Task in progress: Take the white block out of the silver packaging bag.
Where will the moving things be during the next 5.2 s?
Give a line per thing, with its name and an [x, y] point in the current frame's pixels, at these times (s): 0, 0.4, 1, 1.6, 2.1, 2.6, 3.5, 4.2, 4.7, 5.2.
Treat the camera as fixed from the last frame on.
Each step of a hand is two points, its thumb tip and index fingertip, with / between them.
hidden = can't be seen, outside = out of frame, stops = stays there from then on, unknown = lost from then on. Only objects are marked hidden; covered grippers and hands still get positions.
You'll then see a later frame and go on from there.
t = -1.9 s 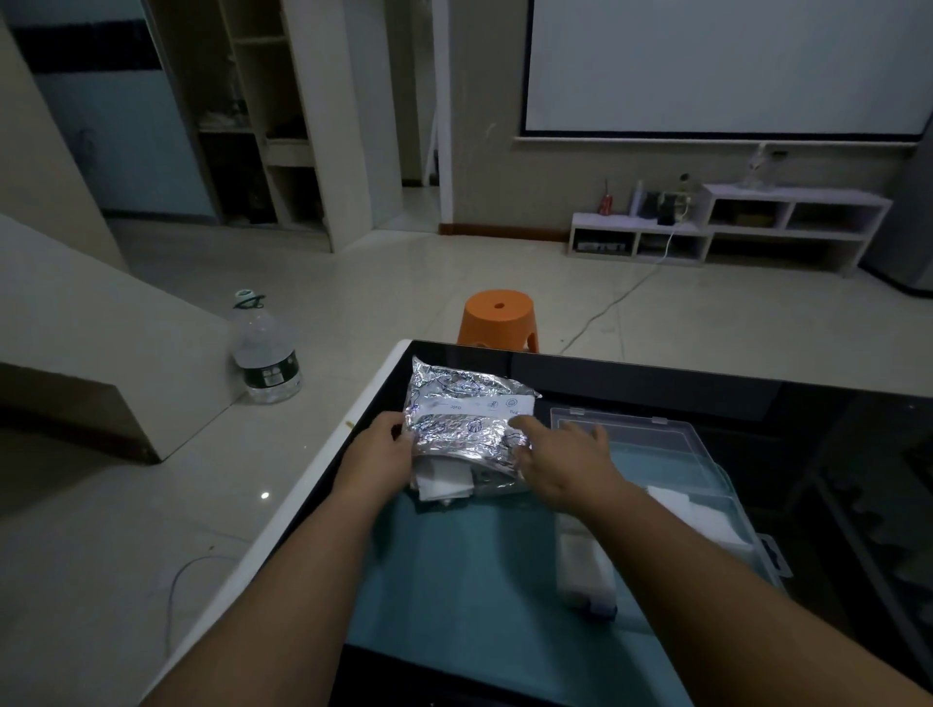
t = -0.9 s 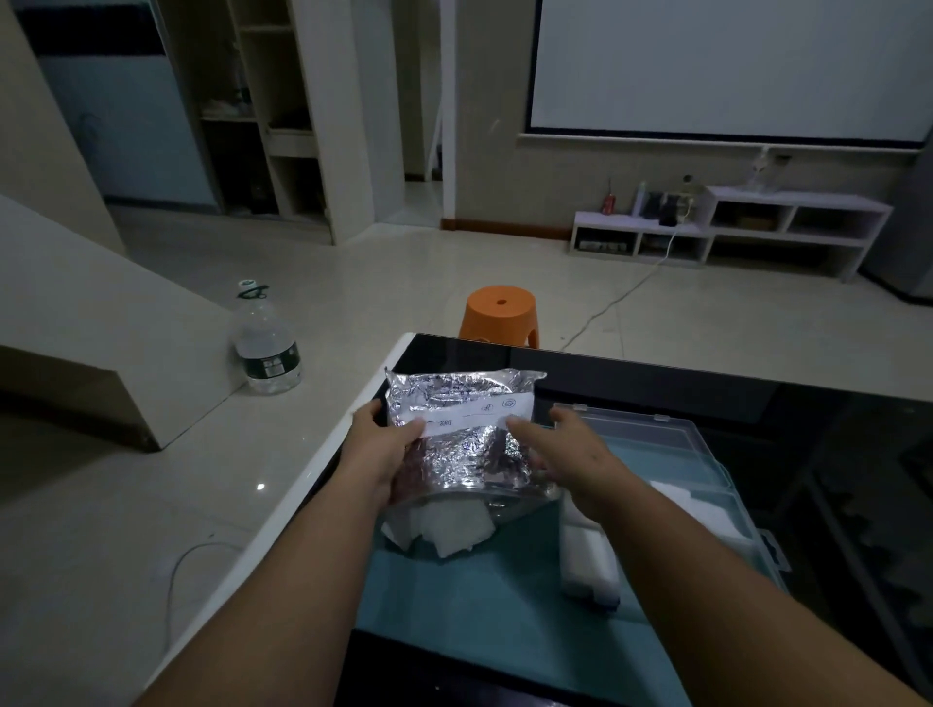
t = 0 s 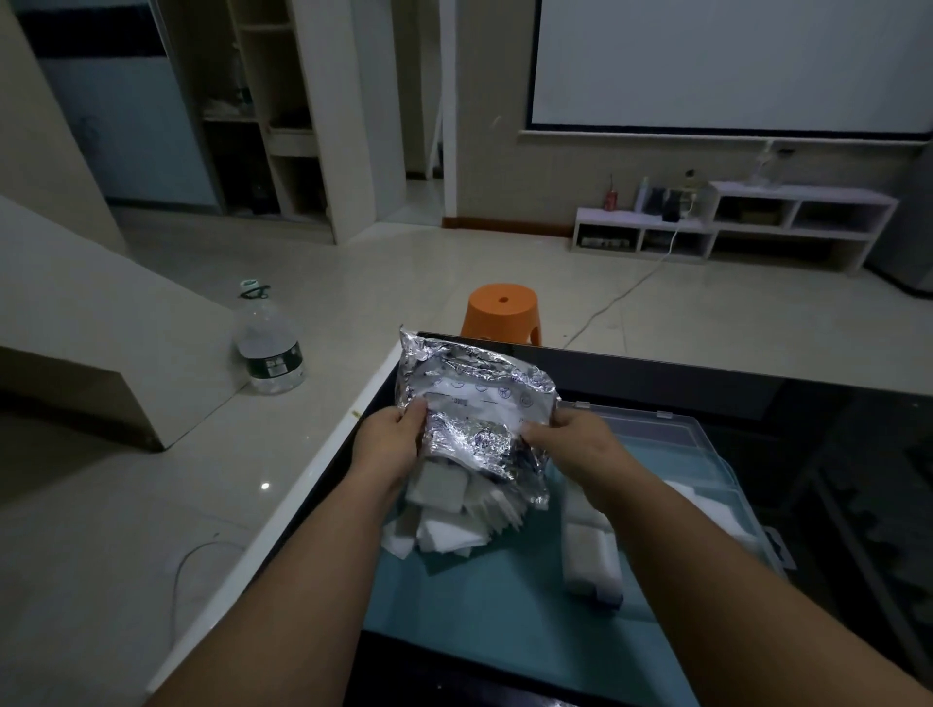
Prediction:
stack of white cotton pads: hidden hidden hidden hidden hidden hidden [431, 468] [518, 448] [587, 452] [587, 460]
left hand: [421, 396]/[427, 428] [429, 437]/[426, 429] [419, 440]/[421, 427] [450, 471]/[440, 468] [424, 529]/[427, 520] [436, 592]/[431, 534] [426, 481]/[431, 441] [504, 432]/[531, 422] [582, 462]/[563, 427] [580, 449]/[589, 444]
right hand: [519, 428]/[520, 431] [520, 423]/[533, 422] [540, 430]/[531, 422] [514, 463]/[497, 455] [473, 517]/[482, 498] [491, 505]/[499, 497] [503, 473]/[511, 477] [636, 443]/[623, 421] [617, 435]/[624, 423] [603, 446]/[613, 434]

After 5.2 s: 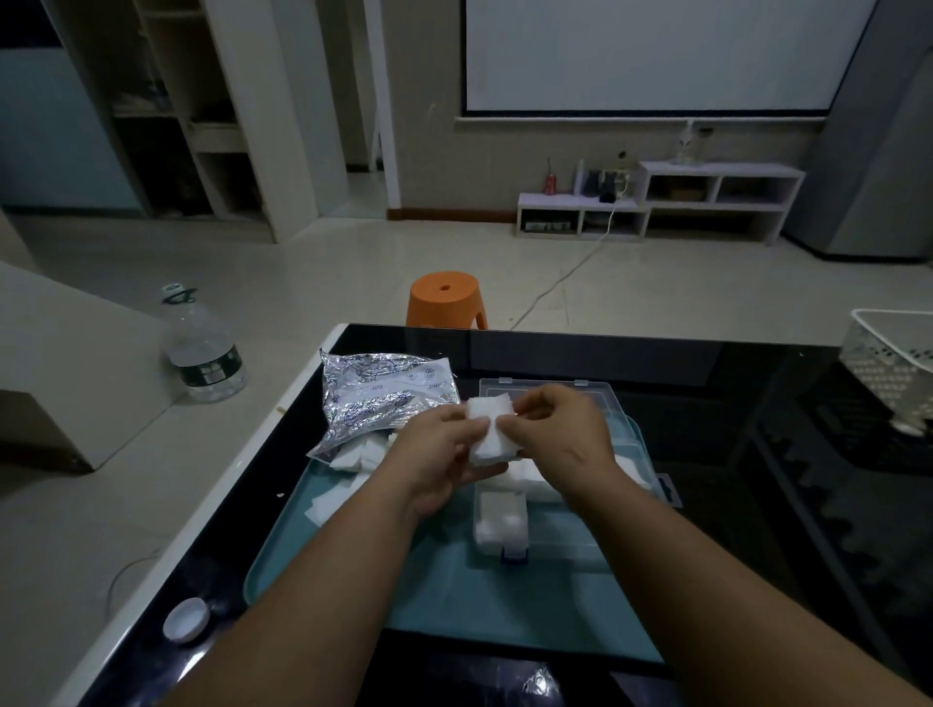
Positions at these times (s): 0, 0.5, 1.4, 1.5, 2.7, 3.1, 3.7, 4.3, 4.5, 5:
stack of white cotton pads: [491, 429] [489, 418] [484, 422] [489, 430] [543, 459] [549, 498] [542, 520] stops
left hand: [485, 419]/[494, 414] [470, 423]/[480, 408] [474, 432]/[481, 415] [471, 442]/[479, 423] [531, 460]/[506, 441] [541, 486]/[529, 479] [533, 514]/[528, 497] [463, 476]/[487, 461] [403, 465]/[430, 452] [421, 520]/[426, 471]
right hand: [504, 414]/[513, 402] [511, 419]/[506, 412] [498, 432]/[512, 395] [499, 442]/[500, 417] [549, 457]/[557, 451] [555, 501]/[555, 485] [549, 514]/[547, 507] [531, 478]/[520, 473] [497, 474]/[487, 468] [471, 483]/[458, 470]

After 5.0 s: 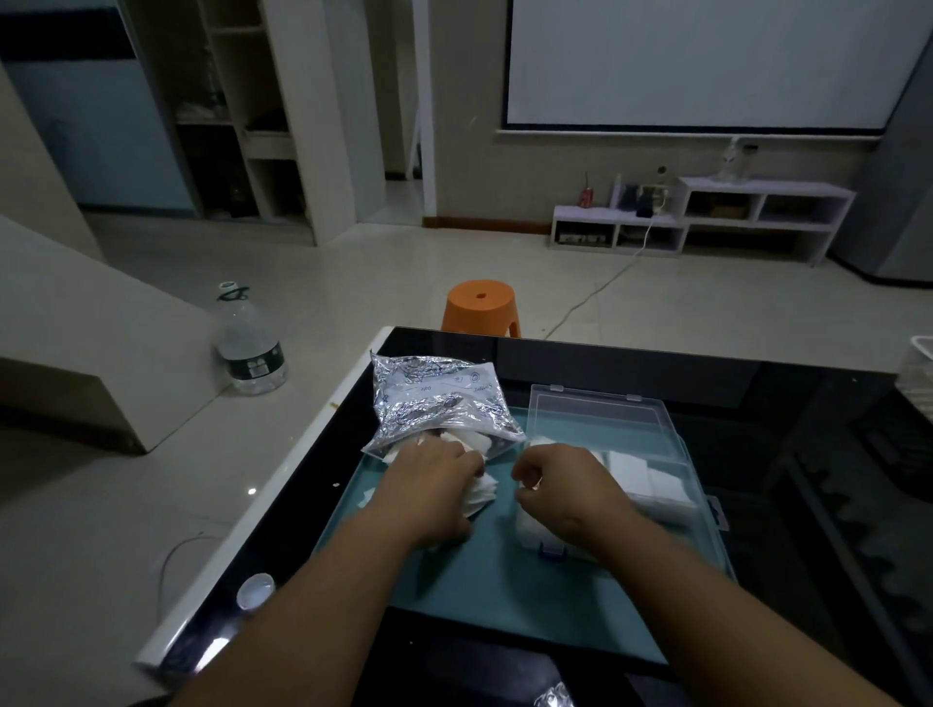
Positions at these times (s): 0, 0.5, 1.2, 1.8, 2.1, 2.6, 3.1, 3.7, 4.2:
thick stack of white cotton pads: hidden [465, 431] [393, 405] [418, 410] [464, 424] [491, 437] [463, 418] [424, 416] [429, 425]
single white cotton pad: hidden [431, 530] [427, 532] [483, 462] [508, 436] [505, 460] [482, 489] [474, 508] [470, 441]
left hand: [471, 518]/[476, 470] [464, 444]/[461, 427] [395, 408]/[390, 400] [414, 412]/[409, 403] [463, 425]/[459, 412] [492, 436]/[491, 424] [455, 418]/[452, 408] [423, 418]/[420, 411] [431, 429]/[427, 415]
right hand: [522, 484]/[508, 472] [533, 467]/[514, 459] [446, 511]/[419, 499] [478, 483]/[485, 458] [524, 455]/[524, 446] [508, 446]/[519, 444] [522, 463]/[520, 462] [493, 489]/[469, 474] [483, 457]/[481, 457]

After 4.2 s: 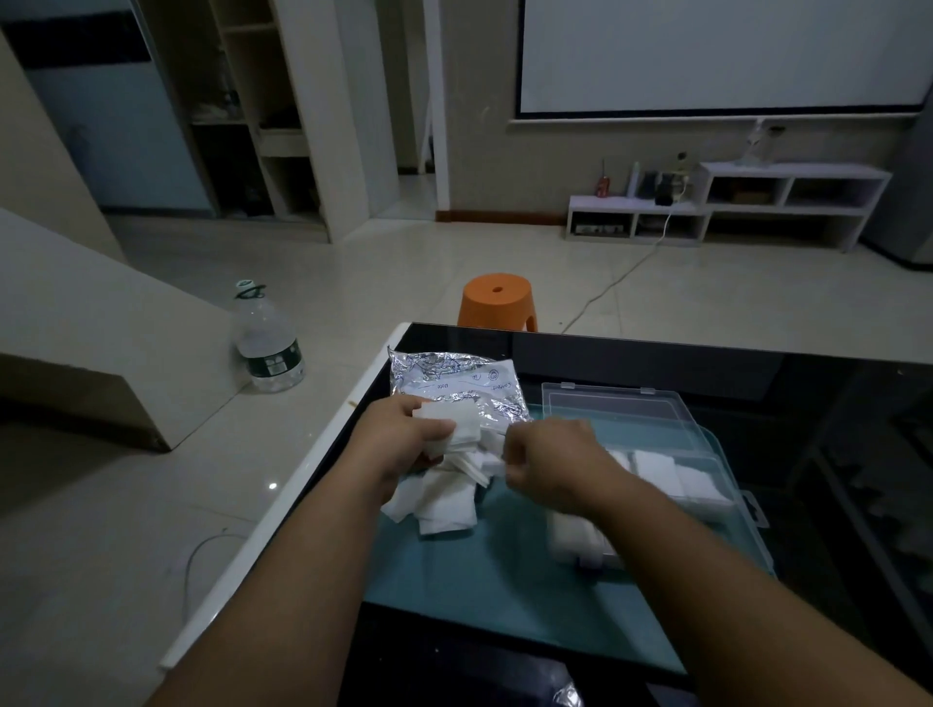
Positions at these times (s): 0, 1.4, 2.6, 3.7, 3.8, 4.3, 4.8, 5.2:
thick stack of white cotton pads: [450, 426] [418, 400] [477, 412] [597, 444] [595, 444] [593, 433] [597, 433] [591, 422]
small bunch of white cotton pads: [446, 504] [441, 501] [556, 406] [628, 441] hidden hidden hidden hidden
left hand: [453, 429]/[449, 415] [410, 402]/[402, 389] [478, 411]/[463, 385] [585, 438]/[568, 414] [576, 438]/[562, 414] [579, 435]/[561, 399] [592, 430]/[579, 398] [584, 412]/[572, 393]
right hand: [507, 459]/[505, 458] [451, 507]/[444, 470] [563, 421]/[558, 410] [620, 440]/[619, 435] [629, 443]/[621, 440] [632, 416]/[626, 403] [614, 417]/[631, 401] [600, 432]/[623, 408]

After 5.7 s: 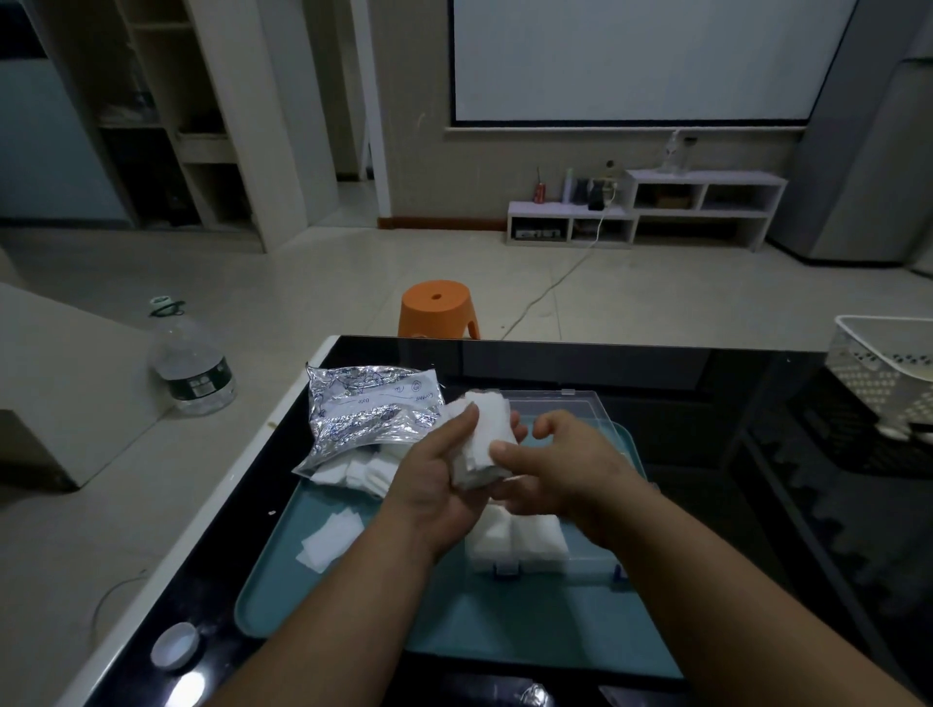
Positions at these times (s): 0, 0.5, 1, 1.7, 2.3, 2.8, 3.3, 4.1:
thick stack of white cotton pads: [483, 437] [493, 449] [499, 452] [503, 459] [503, 456] [484, 432] [492, 440] [493, 449]
left hand: [479, 411]/[504, 410] [514, 434]/[512, 402] [481, 396]/[534, 413] [479, 405]/[539, 432] [533, 465]/[534, 416] [499, 441]/[486, 386] [476, 403]/[506, 406] [496, 446]/[520, 428]
right hand: [490, 446]/[515, 435] [474, 497]/[494, 354] [476, 497]/[494, 352] [481, 505]/[491, 366] [483, 508]/[491, 362] [473, 483]/[503, 379] [486, 469]/[506, 420] [515, 434]/[509, 410]

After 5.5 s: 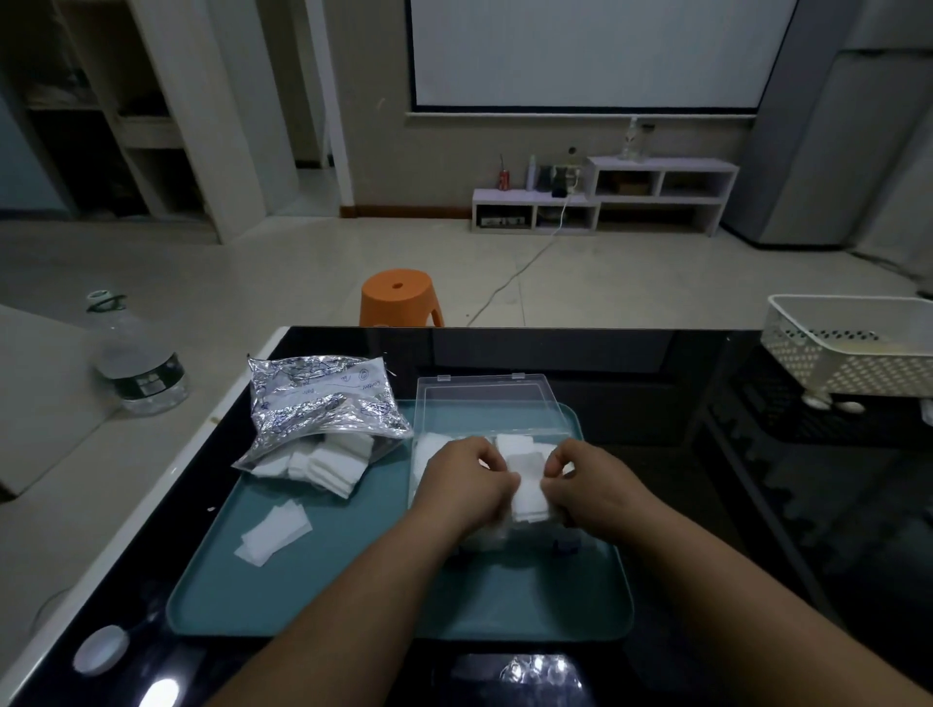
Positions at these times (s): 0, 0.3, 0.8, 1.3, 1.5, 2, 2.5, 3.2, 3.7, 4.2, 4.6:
thick stack of white cotton pads: [529, 488] [530, 502] [528, 509] [523, 512] [523, 513] [513, 512] stops
small stack of white cotton pads: [337, 465] [337, 465] [337, 465] [337, 465] [337, 465] [337, 465] [337, 465] [336, 454] [323, 474] [390, 447] [450, 425]
few thin white cotton pads: [274, 532] [274, 532] [274, 532] [274, 532] [274, 532] [274, 532] [274, 532] [286, 527] [305, 501] [327, 471] [382, 433]
left hand: [519, 479]/[506, 479] [513, 490]/[505, 485] [524, 514]/[514, 479] [520, 518]/[508, 484] [509, 506]/[505, 480] [423, 457]/[427, 444] [296, 479]/[308, 476] [288, 527]/[263, 505] [292, 515]/[282, 499] [318, 461]/[333, 449] [384, 436]/[380, 406]
right hand: [545, 483]/[548, 481] [548, 487]/[541, 492] [532, 505]/[532, 500] [542, 528]/[539, 500] [546, 490]/[535, 482] [470, 444]/[460, 427] [368, 487]/[343, 473] [340, 503]/[321, 458] [343, 492]/[342, 489] [412, 462]/[419, 460] [445, 441]/[455, 404]

